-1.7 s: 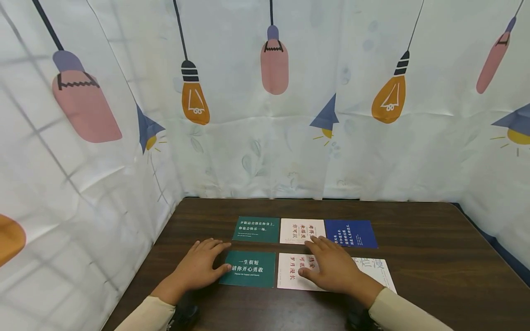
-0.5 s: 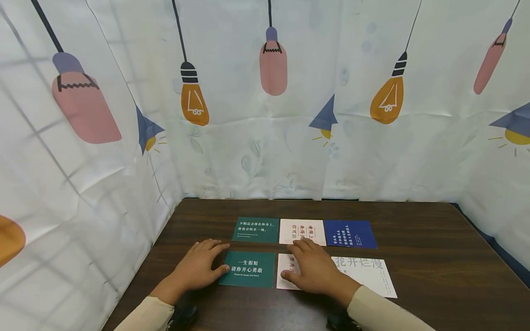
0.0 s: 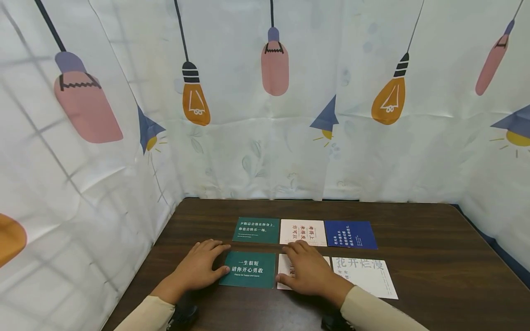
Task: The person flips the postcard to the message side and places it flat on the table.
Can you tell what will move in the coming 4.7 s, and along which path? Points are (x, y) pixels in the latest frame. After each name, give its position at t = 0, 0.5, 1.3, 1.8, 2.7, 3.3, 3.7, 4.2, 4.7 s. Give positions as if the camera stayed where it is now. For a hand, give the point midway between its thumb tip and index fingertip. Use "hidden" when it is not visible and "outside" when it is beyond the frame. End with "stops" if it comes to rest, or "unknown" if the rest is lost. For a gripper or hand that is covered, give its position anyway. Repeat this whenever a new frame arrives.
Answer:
dark green postcard with white back: (248, 269) (248, 269) (248, 269) (248, 269) (248, 268) (248, 265) (249, 261) (249, 257) (250, 255)
right hand: (271, 265) (266, 267) (263, 270) (262, 270) (263, 265) (264, 259) stops

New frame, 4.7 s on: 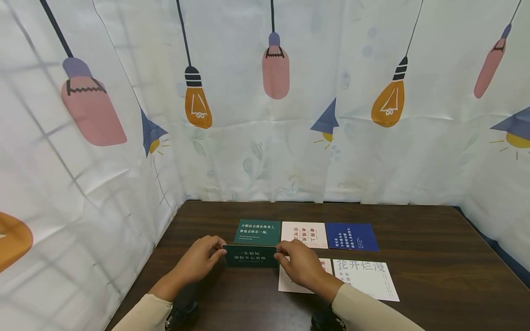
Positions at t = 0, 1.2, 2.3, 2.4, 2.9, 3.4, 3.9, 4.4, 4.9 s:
dark green postcard with white back: (251, 257) (252, 253) (250, 254) (250, 254) (251, 256) (251, 260) (251, 266) stops
left hand: (216, 254) (217, 253) (214, 252) (215, 252) (217, 258) (221, 262) (221, 268) (220, 272) (220, 274)
right hand: (267, 259) (268, 257) (266, 260) (266, 260) (264, 262) (263, 267) (263, 273) (262, 275) (263, 279)

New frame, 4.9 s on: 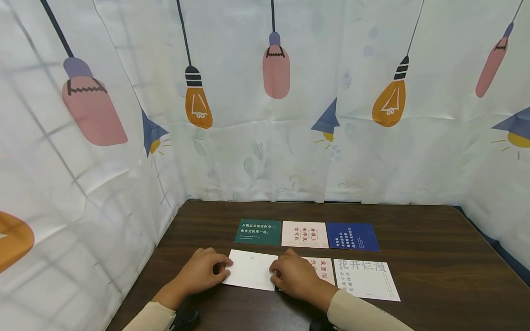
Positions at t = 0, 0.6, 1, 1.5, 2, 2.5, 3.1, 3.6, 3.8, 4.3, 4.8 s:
left hand: (221, 273) (220, 274) (219, 274) (227, 271) (238, 271) (246, 271) (255, 270) (263, 271) (266, 271) (270, 270) (274, 270)
right hand: (263, 279) (262, 280) (263, 277) (270, 272) (280, 271) (291, 271) (301, 272) (310, 272) (313, 272) (319, 273) (321, 273)

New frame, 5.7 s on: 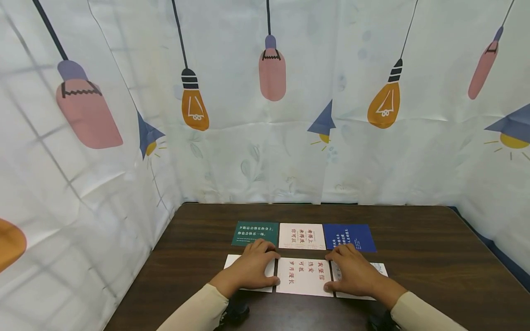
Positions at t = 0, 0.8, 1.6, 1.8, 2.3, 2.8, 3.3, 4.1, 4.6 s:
pale pink postcard with red text and white back: (304, 276) (303, 274) (304, 269) stops
left hand: (273, 273) (272, 270) (270, 262) (270, 261) (268, 268) (267, 267) (268, 267) (268, 269) (271, 270)
right hand: (318, 277) (318, 277) (322, 264) (321, 263) (323, 271) stops

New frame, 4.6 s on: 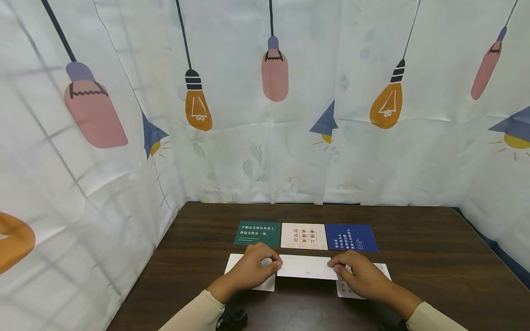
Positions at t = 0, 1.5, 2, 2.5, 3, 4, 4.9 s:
pale pink postcard with red text and white back: (306, 267) (305, 273) (306, 275) (313, 275) stops
left hand: (273, 269) (275, 281) (275, 280) (277, 277) (289, 275) (310, 281) (322, 281)
right hand: (325, 270) (322, 285) (321, 286) (325, 281) (332, 279) (345, 279) (357, 280)

